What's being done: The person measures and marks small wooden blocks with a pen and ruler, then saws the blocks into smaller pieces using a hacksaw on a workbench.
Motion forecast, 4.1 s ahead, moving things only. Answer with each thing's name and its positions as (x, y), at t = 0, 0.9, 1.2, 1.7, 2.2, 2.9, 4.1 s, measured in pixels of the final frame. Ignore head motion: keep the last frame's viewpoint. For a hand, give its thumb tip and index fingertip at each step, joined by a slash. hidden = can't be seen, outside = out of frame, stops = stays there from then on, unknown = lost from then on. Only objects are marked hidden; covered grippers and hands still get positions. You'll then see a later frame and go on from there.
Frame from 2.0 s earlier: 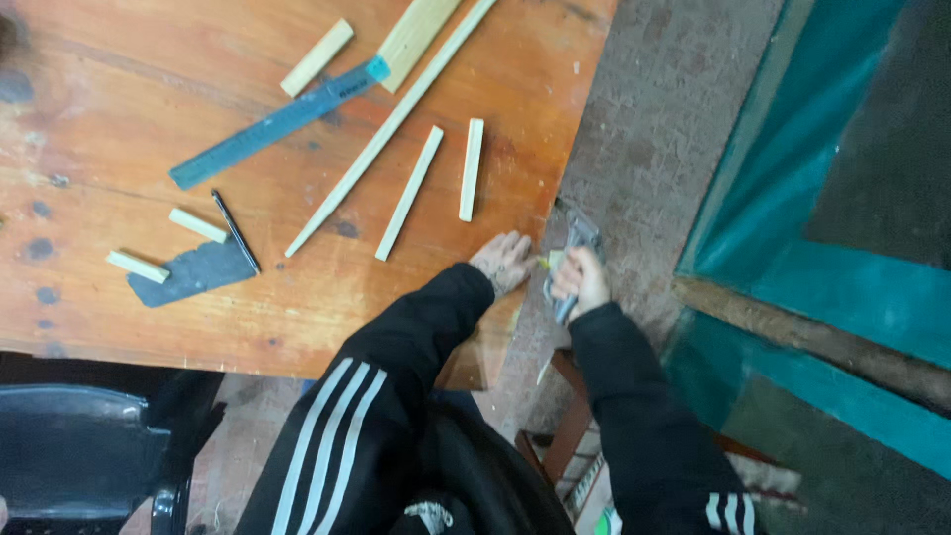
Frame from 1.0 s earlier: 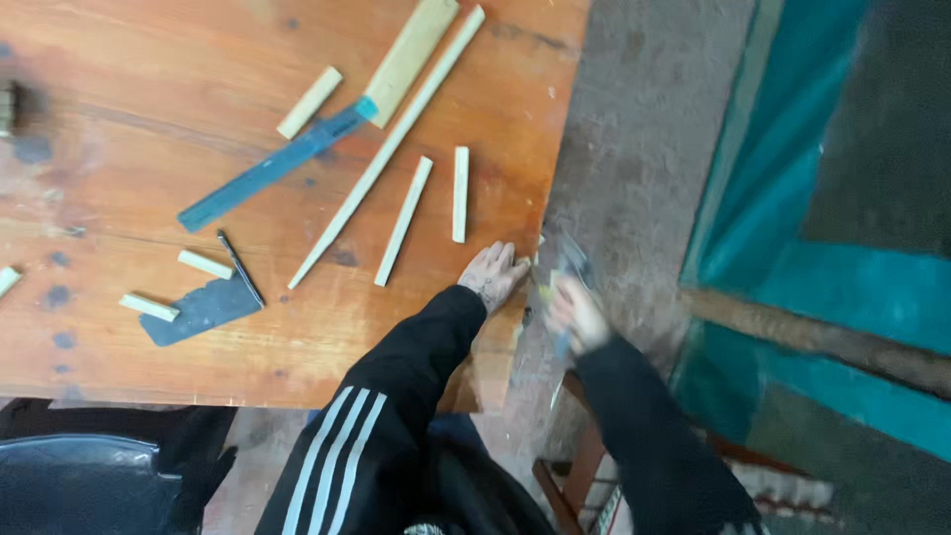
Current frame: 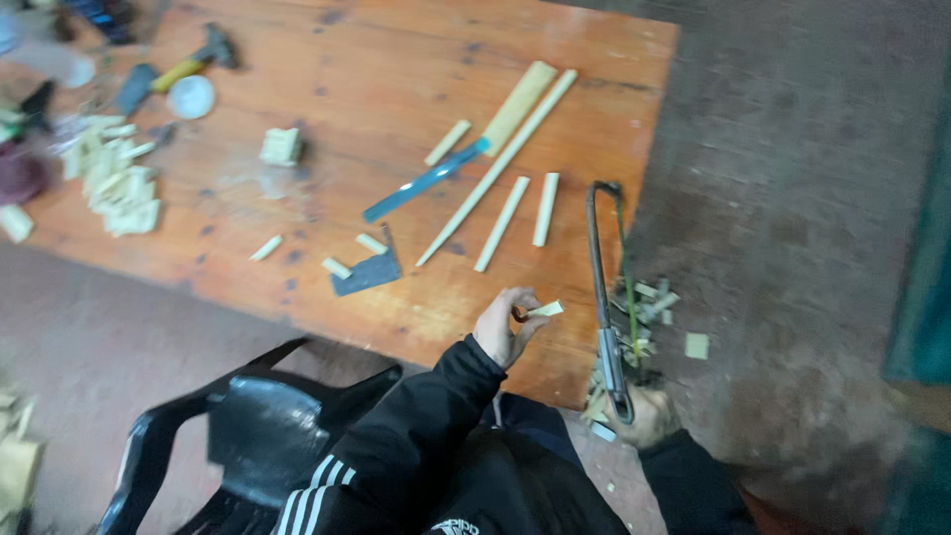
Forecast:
hacksaw with green-yellow blade: (614, 297) (592, 262) (595, 266) (584, 267) (580, 264) (573, 238) (568, 230)
small sawn wooden block: (544, 311) (323, 254) (326, 255) (331, 257) stops
long thin pointed wooden stick: (498, 166) (498, 166) (498, 166) (498, 166) (507, 166) (535, 182) (530, 171)
medium-length wooden strip: (502, 223) (502, 223) (502, 223) (502, 223) (502, 223) (502, 223) (519, 239)
left hand: (545, 317)/(533, 303) (320, 258)/(319, 244) (334, 261)/(341, 248) (345, 262)/(346, 260) (460, 264)/(458, 243) (502, 291)/(502, 280) (512, 255)/(516, 235)
right hand: (608, 400)/(620, 404) (560, 387)/(571, 366) (558, 389)/(566, 360) (544, 377)/(563, 356) (543, 357)/(552, 343) (528, 325)/(539, 312) (501, 290)/(517, 275)

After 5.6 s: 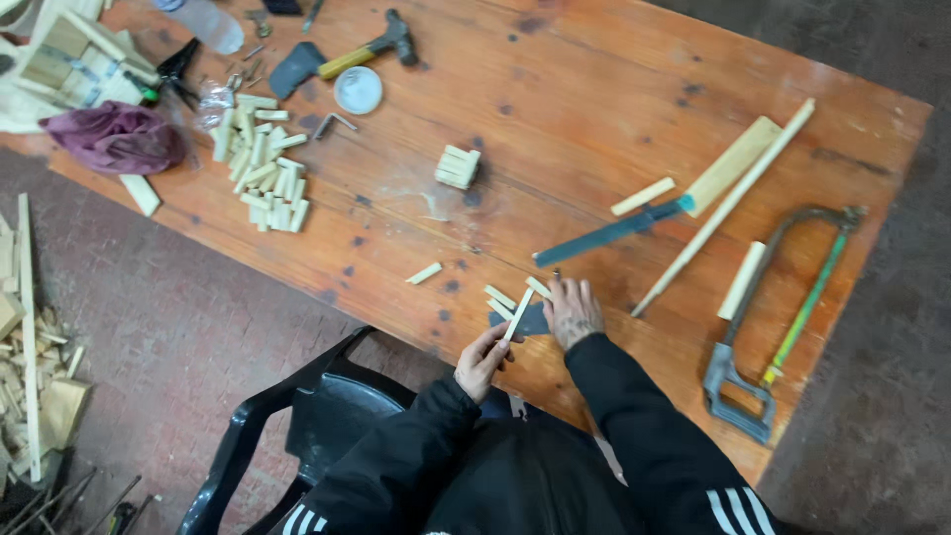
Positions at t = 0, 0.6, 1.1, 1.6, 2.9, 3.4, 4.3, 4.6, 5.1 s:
medium-length wooden strip: (517, 317) (536, 283) (574, 327) (570, 331) (596, 346) (471, 314) (508, 312) (517, 310) (520, 310)
small wooden block: (539, 288) (554, 301) (608, 332) (607, 341) (622, 367) (454, 296) (450, 256) (471, 261) (472, 266)
black ballpoint pen: (559, 278) (559, 278) (559, 278) (559, 278) (559, 278) (559, 278) (617, 354) (561, 355) (540, 349)
left hand: (505, 341)/(514, 326) (503, 311)/(524, 287) (556, 359)/(574, 334) (562, 377)/(575, 340) (584, 386)/(594, 363) (467, 313)/(466, 305) (453, 248)/(456, 242) (479, 254)/(476, 250) (487, 258)/(482, 256)
right hand: (546, 303)/(553, 291) (552, 305)/(572, 278) (586, 334)/(631, 306) (584, 344)/(626, 311) (598, 378)/(610, 352) (537, 351)/(546, 349) (567, 326)/(573, 318) (515, 325)/(511, 313) (494, 316)/(493, 307)

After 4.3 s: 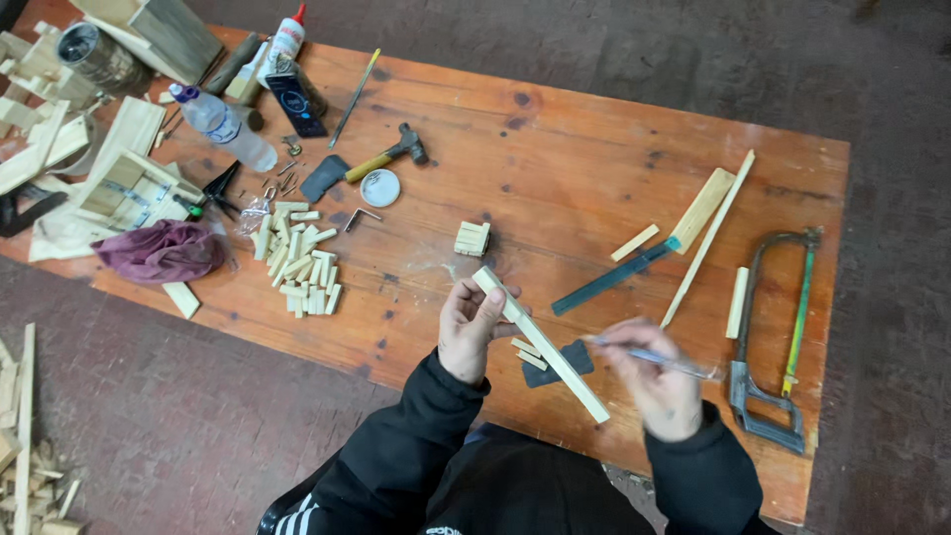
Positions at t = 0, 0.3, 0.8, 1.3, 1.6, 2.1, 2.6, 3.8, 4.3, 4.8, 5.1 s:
hacksaw with green-yellow blade: (773, 334) (773, 334) (773, 334) (773, 334) (773, 334) (773, 334) (773, 334) outside outside outside outside
medium-length wooden strip: (544, 346) (552, 343) (554, 342) (556, 349) (540, 321) (497, 352) (530, 399) (763, 403) (789, 400) (810, 392) (800, 393)
small wooden block: (498, 294) (518, 294) (522, 295) (522, 291) (535, 309) (567, 334) (552, 353) stops
black ballpoint pen: (651, 357) (611, 350) (594, 347) (621, 335) (574, 339) (584, 356) (590, 344) stops
left hand: (497, 290)/(495, 287) (521, 291)/(515, 290) (530, 291)/(522, 293) (533, 297)/(524, 293) (543, 323)/(538, 320) (479, 315)/(482, 305) (536, 397)/(542, 380) (766, 406)/(771, 395) (795, 408)/(802, 397) (825, 401)/(823, 390) (811, 404)/(815, 389)
right hand: (603, 342)/(605, 335) (568, 335)/(562, 326) (549, 330)/(548, 323) (593, 322)/(596, 304) (549, 330)/(554, 317) (572, 351)/(580, 339) (631, 374)/(631, 350) outside outside outside outside

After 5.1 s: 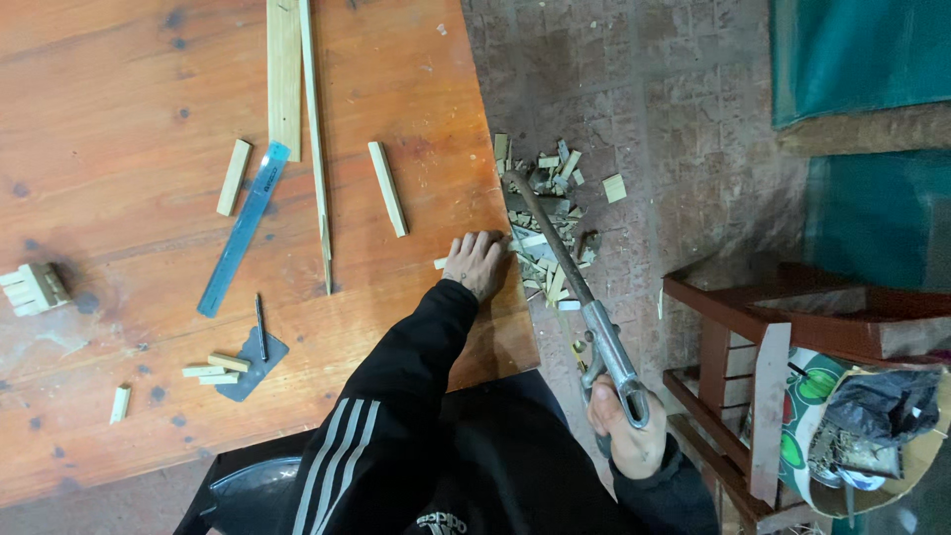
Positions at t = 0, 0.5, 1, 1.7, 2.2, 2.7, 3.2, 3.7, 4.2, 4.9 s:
hacksaw with green-yellow blade: (576, 300) (561, 287) (542, 272) (564, 277) (552, 283) (552, 279) (558, 286) (576, 281) (550, 259) (555, 299)
medium-length wooden strip: (492, 251) (487, 247) (491, 244) (490, 243) (492, 241) (486, 238) (491, 236) (497, 235) (498, 229) (495, 240)
left hand: (504, 256)/(503, 239) (495, 258)/(496, 236) (503, 248)/(499, 233) (499, 251)/(497, 232) (499, 248)/(499, 231) (493, 247)/(496, 227) (496, 249)/(500, 226) (499, 237)/(502, 231) (502, 239)/(505, 221) (507, 242)/(509, 237)
right hand: (598, 386)/(599, 410) (585, 378)/(594, 400) (584, 369)/(597, 396) (591, 370)/(607, 401) (586, 370)/(598, 396) (585, 363)/(593, 385) (598, 376)/(616, 406) (623, 365)/(625, 367) (605, 305)/(604, 325) (590, 319)/(602, 353)

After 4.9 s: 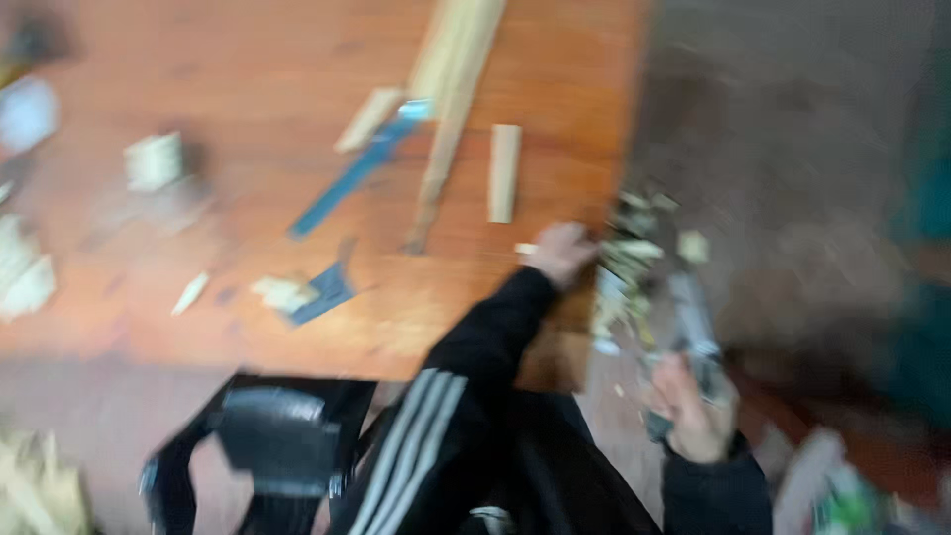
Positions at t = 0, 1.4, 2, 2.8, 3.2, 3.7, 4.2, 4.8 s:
hacksaw with green-yellow blade: (676, 327) (656, 242) (676, 260) (668, 255) (641, 220) (639, 216) (638, 226) (721, 301)
left hand: (598, 256)/(602, 251) (588, 259)/(594, 239) (587, 260)/(595, 234) (585, 265)/(595, 243) (597, 248)/(596, 246) (598, 246)/(588, 249) (590, 245)/(583, 246) (591, 244)/(600, 235)
right hand: (684, 359)/(685, 396) (668, 271)/(667, 314) (691, 314)/(699, 354) (681, 283)/(682, 303) (627, 226)/(638, 255) (633, 221)/(643, 258) (642, 254)/(637, 286) (771, 401)/(773, 414)

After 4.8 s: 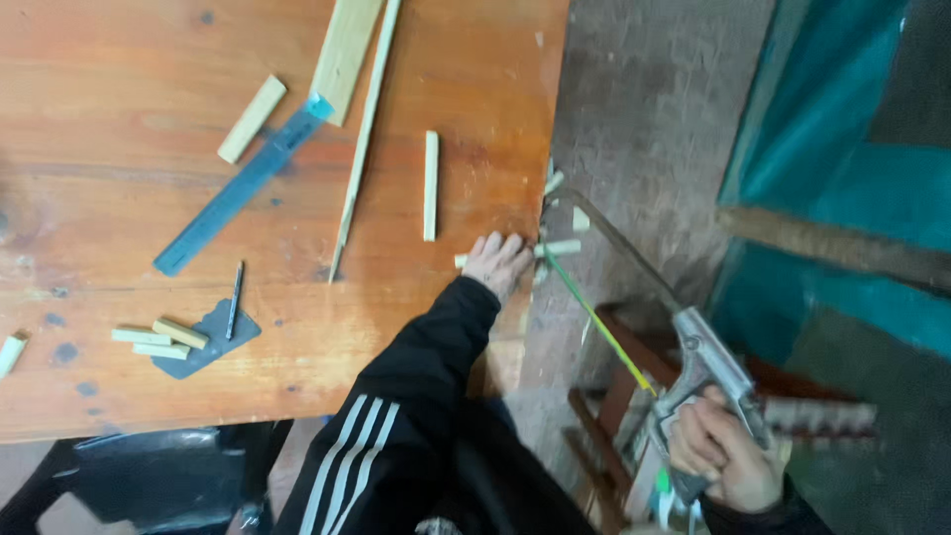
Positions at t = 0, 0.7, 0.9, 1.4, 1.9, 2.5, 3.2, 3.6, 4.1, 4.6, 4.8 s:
hacksaw with green-yellow blade: (646, 327) (638, 327) (588, 270) (584, 259) (576, 257) (623, 301) (576, 240) (645, 336) (567, 235) (612, 378) (638, 366)
medium-length wooden strip: (517, 254) (517, 250) (515, 246) (526, 260) (522, 261) (527, 255) (519, 251) (527, 244) (500, 249) (492, 233) (483, 238)
left hand: (521, 264)/(530, 255) (522, 259)/(526, 247) (521, 266)/(524, 254) (536, 270)/(533, 270) (540, 262)/(530, 263) (531, 250)/(531, 251) (543, 256)/(529, 255) (540, 245)/(534, 238) (536, 250)/(530, 241) (527, 224)/(518, 217) (518, 240)/(508, 233)
right hand: (691, 416)/(695, 429) (652, 365)/(662, 396) (597, 311)/(602, 330) (588, 273)/(596, 312) (573, 279)/(584, 310) (644, 342)/(643, 364) (571, 262)/(581, 297) (673, 408)/(666, 412) (559, 251)/(575, 276) (623, 422)/(625, 450) (632, 438)/(645, 463)

